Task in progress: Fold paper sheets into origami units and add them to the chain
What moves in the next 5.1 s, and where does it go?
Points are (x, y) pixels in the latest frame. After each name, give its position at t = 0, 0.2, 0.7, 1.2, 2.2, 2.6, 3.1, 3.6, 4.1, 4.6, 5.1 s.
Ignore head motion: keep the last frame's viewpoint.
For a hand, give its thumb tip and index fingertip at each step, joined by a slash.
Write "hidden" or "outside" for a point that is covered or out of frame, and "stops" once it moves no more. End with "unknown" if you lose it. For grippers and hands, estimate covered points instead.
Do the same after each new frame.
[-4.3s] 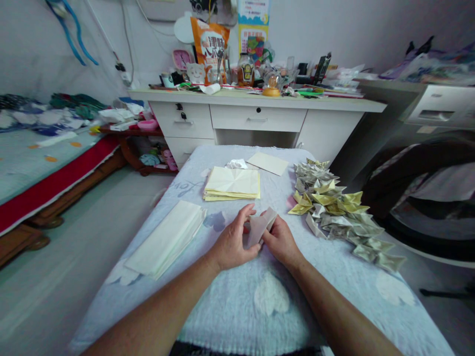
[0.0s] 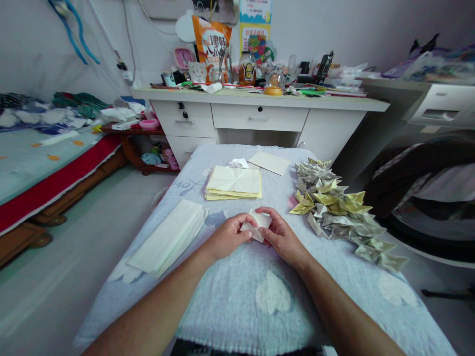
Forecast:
cream folded origami paper: (257, 224) (259, 225) (259, 224) (257, 226) (256, 225) (253, 230) (253, 235) (253, 233) (253, 233) (251, 234) (249, 234)
left hand: (254, 235)/(255, 229) (254, 234)/(254, 231) (252, 235)/(253, 233) (253, 231)/(251, 230) (253, 227)/(256, 225) (252, 228)/(254, 225) (257, 225)/(255, 224) (256, 225)/(255, 224) (255, 226)/(253, 226) stops
right hand: (257, 229)/(257, 213) (256, 232)/(256, 216) (253, 236)/(256, 211) (256, 240)/(254, 210) (260, 223)/(258, 227) (254, 233)/(259, 228) (253, 235)/(257, 228) (256, 229)/(259, 230) (256, 228)/(261, 232) (254, 231)/(257, 234) (253, 235)/(256, 237)

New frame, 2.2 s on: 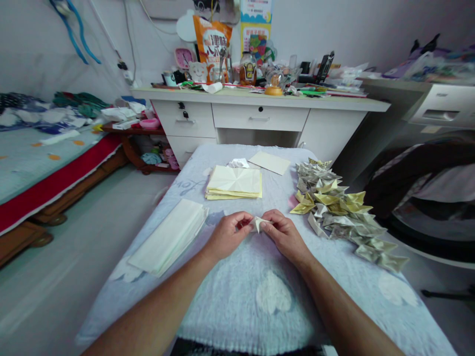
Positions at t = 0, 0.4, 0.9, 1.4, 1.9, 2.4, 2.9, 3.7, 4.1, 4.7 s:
cream folded origami paper: (257, 224) (253, 229) (254, 234) (254, 233) (254, 233) (252, 233) (250, 233) (254, 232) stops
right hand: (261, 223)/(259, 227) (255, 233)/(260, 227) (254, 235)/(258, 227) (256, 229)/(259, 230) (257, 228)/(262, 232) (255, 230)/(258, 234) (253, 234)/(256, 236) (257, 226)/(261, 229) stops

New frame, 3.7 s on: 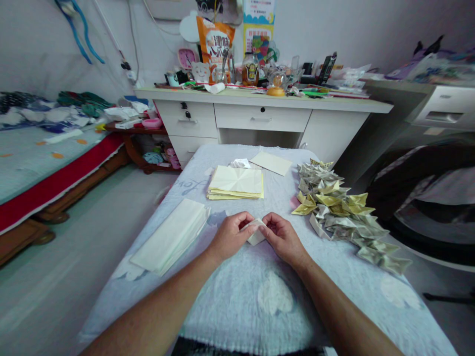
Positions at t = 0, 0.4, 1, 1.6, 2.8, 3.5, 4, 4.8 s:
left hand: (258, 227)/(257, 228) (259, 229)/(257, 231) (259, 229)/(255, 232) (260, 229)/(251, 234) (254, 230)/(257, 227) (250, 244)/(254, 241) (257, 251)/(256, 240) (256, 241)/(256, 241)
right hand: (259, 226)/(263, 230) (259, 226)/(259, 230) (261, 225)/(260, 232) (267, 221)/(267, 230) (269, 231)/(266, 230) (269, 244)/(260, 236) (269, 243)/(263, 239) (266, 235)/(265, 234)

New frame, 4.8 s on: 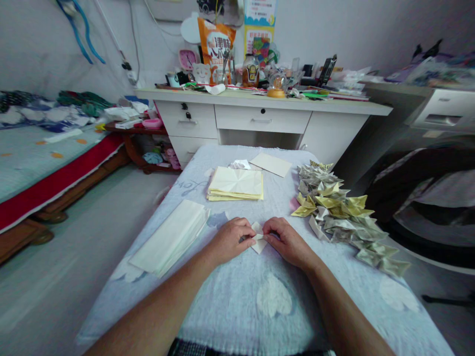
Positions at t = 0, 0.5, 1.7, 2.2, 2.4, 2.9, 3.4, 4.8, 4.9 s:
left hand: (255, 242)/(256, 242) (252, 240)/(250, 241) (249, 233)/(245, 237) (248, 233)/(244, 236) (246, 234)/(257, 225) (246, 232)/(260, 227) (247, 232)/(260, 227) (249, 234)/(260, 224) (250, 236)/(261, 218)
right hand: (266, 236)/(264, 236) (262, 237)/(262, 239) (266, 230)/(269, 235) (266, 231)/(270, 236) (266, 231)/(270, 236) (268, 230)/(272, 236) (254, 231)/(264, 223) (265, 233)/(268, 231) (264, 234)/(267, 232)

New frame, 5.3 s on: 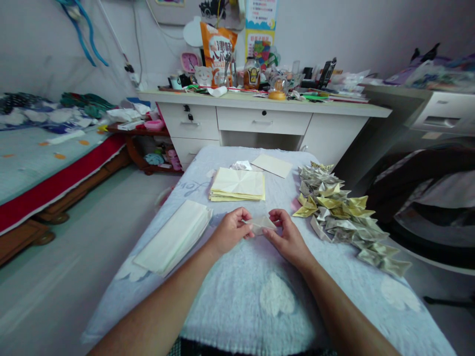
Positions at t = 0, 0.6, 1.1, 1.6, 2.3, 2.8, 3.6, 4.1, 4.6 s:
left hand: (255, 227)/(251, 223) (258, 234)/(260, 226) (252, 237)/(252, 240) (251, 232)/(250, 236) (249, 230)/(248, 236) (251, 231)/(255, 228) (258, 242)/(265, 239) (260, 233)/(263, 236) (257, 233)/(252, 232)
right hand: (264, 229)/(269, 217) (268, 231)/(266, 232) (269, 238)/(264, 238) (268, 231)/(270, 234) (268, 229)/(272, 234) (267, 229)/(272, 233) (274, 228)/(276, 232) (267, 229)/(265, 231) (261, 229)/(265, 230)

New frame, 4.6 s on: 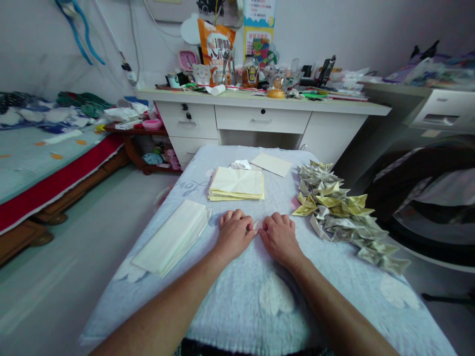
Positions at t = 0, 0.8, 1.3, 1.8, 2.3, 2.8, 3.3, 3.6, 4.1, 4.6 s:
left hand: (256, 232)/(251, 231) (247, 232)/(250, 224) (256, 239)/(265, 230) (256, 228)/(258, 224) (258, 230)/(261, 217) (260, 237)/(267, 217) (259, 236)/(261, 215) (258, 235)/(261, 225) stops
right hand: (261, 229)/(265, 229) (274, 229)/(270, 224) (271, 237)/(264, 225) (265, 233)/(262, 227) (260, 238)/(257, 229) (258, 233)/(258, 230) (259, 232)/(259, 231) (260, 231)/(261, 232) (261, 230)/(263, 234) (265, 232)/(261, 226)

